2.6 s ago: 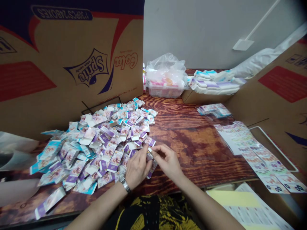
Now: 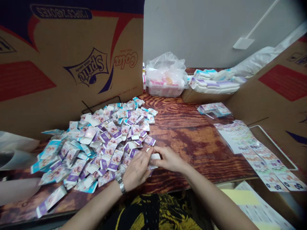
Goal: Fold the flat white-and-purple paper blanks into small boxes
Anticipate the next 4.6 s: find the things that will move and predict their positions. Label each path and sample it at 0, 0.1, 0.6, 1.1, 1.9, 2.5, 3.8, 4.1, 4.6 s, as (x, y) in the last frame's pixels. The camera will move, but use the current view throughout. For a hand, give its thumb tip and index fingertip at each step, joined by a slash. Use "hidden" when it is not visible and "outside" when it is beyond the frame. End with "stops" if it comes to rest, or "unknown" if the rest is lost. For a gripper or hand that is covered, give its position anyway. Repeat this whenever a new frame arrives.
white-and-purple paper box blank: (153, 160) (153, 160) (152, 160) (152, 161) (149, 152) (148, 154) hidden hidden hidden
left hand: (149, 166)/(153, 147) (149, 166)/(152, 147) (149, 168)/(154, 149) (149, 169)/(154, 148) (148, 158)/(148, 147) (147, 159)/(146, 142) (152, 163)/(150, 148) stops
right hand: (154, 160)/(151, 158) (155, 161)/(149, 158) (155, 162)/(153, 163) (156, 162)/(154, 163) (153, 159)/(149, 154) (153, 153)/(148, 150) (157, 152)/(159, 156) (156, 154)/(154, 150) (154, 156)/(154, 148)

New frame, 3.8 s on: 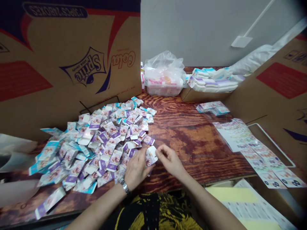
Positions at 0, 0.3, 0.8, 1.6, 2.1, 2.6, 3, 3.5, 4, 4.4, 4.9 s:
white-and-purple paper box blank: (151, 156) (149, 156) (149, 155) (147, 155) (124, 139) hidden hidden hidden hidden hidden hidden
white-and-purple paper box blank: hidden hidden hidden hidden (148, 162) (148, 162) (151, 154) (146, 151) (148, 151) (147, 154) (146, 153)
left hand: (151, 163)/(149, 148) (151, 163)/(148, 147) (149, 161)/(148, 147) (148, 159)/(145, 142) (130, 141)/(119, 124) (140, 153)/(138, 138) (151, 161)/(148, 145) (145, 159)/(145, 144) (146, 158)/(145, 145) (147, 159)/(146, 144) (144, 153)/(142, 136)
right hand: (156, 151)/(158, 156) (155, 154)/(153, 150) (153, 155)/(153, 147) (151, 152)/(148, 150) (158, 151)/(154, 141) (156, 151)/(157, 154) (156, 150)/(157, 153) (151, 158)/(148, 152) (153, 157)/(149, 152) (152, 151)/(149, 149) (152, 156)/(146, 147)

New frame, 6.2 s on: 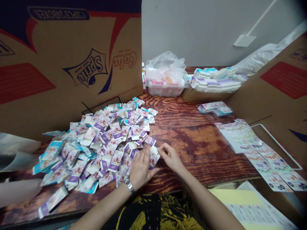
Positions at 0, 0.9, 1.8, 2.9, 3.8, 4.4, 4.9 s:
white-and-purple paper box blank: hidden hidden hidden (145, 159) (146, 153) (146, 154) (142, 151)
left hand: (157, 167)/(150, 147) (150, 162)/(151, 147) (148, 159)/(150, 148) (121, 123)/(103, 103) (144, 159)/(144, 148) (145, 160)/(145, 145) (140, 150)/(135, 133)
right hand: (158, 149)/(160, 153) (155, 156)/(151, 152) (157, 150)/(152, 147) (150, 150)/(149, 142) (152, 148)/(150, 143) (153, 148)/(149, 145) (153, 155)/(146, 147)

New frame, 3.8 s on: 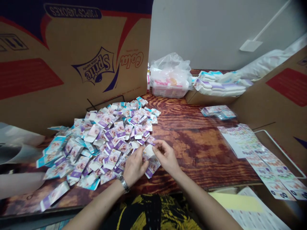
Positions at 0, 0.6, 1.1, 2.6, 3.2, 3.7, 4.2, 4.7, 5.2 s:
white-and-purple paper box blank: (153, 167) (153, 167) (153, 167) (152, 154) (151, 155) (151, 154) (153, 155) (155, 157) (154, 158)
left hand: (146, 159)/(146, 148) (147, 159)/(148, 145) (143, 149)/(139, 132) (149, 159)/(150, 145) (149, 161)/(150, 147) (150, 158)/(149, 142) (152, 159)/(152, 142) (153, 161)/(155, 145) (152, 162)/(153, 146)
right hand: (155, 148)/(153, 143) (156, 149)/(152, 145) (156, 155)/(150, 147) (155, 157)/(151, 154) (156, 152)/(153, 150) (157, 154)/(151, 149) (158, 154)/(152, 149) (158, 154)/(153, 152) (158, 155)/(154, 155)

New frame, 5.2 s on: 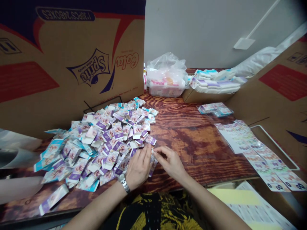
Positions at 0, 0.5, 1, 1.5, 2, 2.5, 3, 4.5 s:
white-and-purple paper box blank: hidden hidden (151, 160) (154, 160) (156, 158) (153, 154) (152, 151) (150, 152)
left hand: (151, 161)/(151, 145) (151, 160)/(153, 146) (134, 135)/(129, 120) (156, 169)/(152, 152) (159, 169)/(153, 149) (151, 160)/(150, 149) (149, 157)/(150, 146) (150, 155)/(148, 138)
right hand: (156, 154)/(153, 154) (156, 157)/(150, 153) (156, 156)/(157, 154) (157, 153)/(156, 151) (161, 150)/(161, 146) (160, 150)/(158, 147) (154, 155)/(151, 154) (157, 154)/(152, 143)

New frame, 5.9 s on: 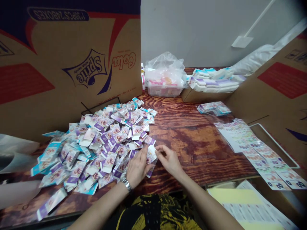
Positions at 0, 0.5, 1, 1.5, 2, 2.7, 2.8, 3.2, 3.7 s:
white-and-purple paper box blank: hidden hidden hidden hidden hidden (149, 161) (151, 160) (152, 157) (149, 153)
left hand: (152, 164)/(148, 146) (151, 166)/(150, 149) (151, 164)/(153, 151) (151, 160)/(152, 152) (150, 159)/(149, 143) (143, 145)/(141, 129) (150, 158)/(150, 143) (151, 163)/(150, 147) (146, 160)/(147, 146)
right hand: (157, 152)/(155, 150) (157, 153)/(155, 152) (155, 157)/(154, 151) (158, 153)/(153, 150) (154, 155)/(148, 150) (153, 156)/(153, 146) (152, 155)/(152, 149) (154, 149)/(154, 151) (157, 150)/(155, 147)

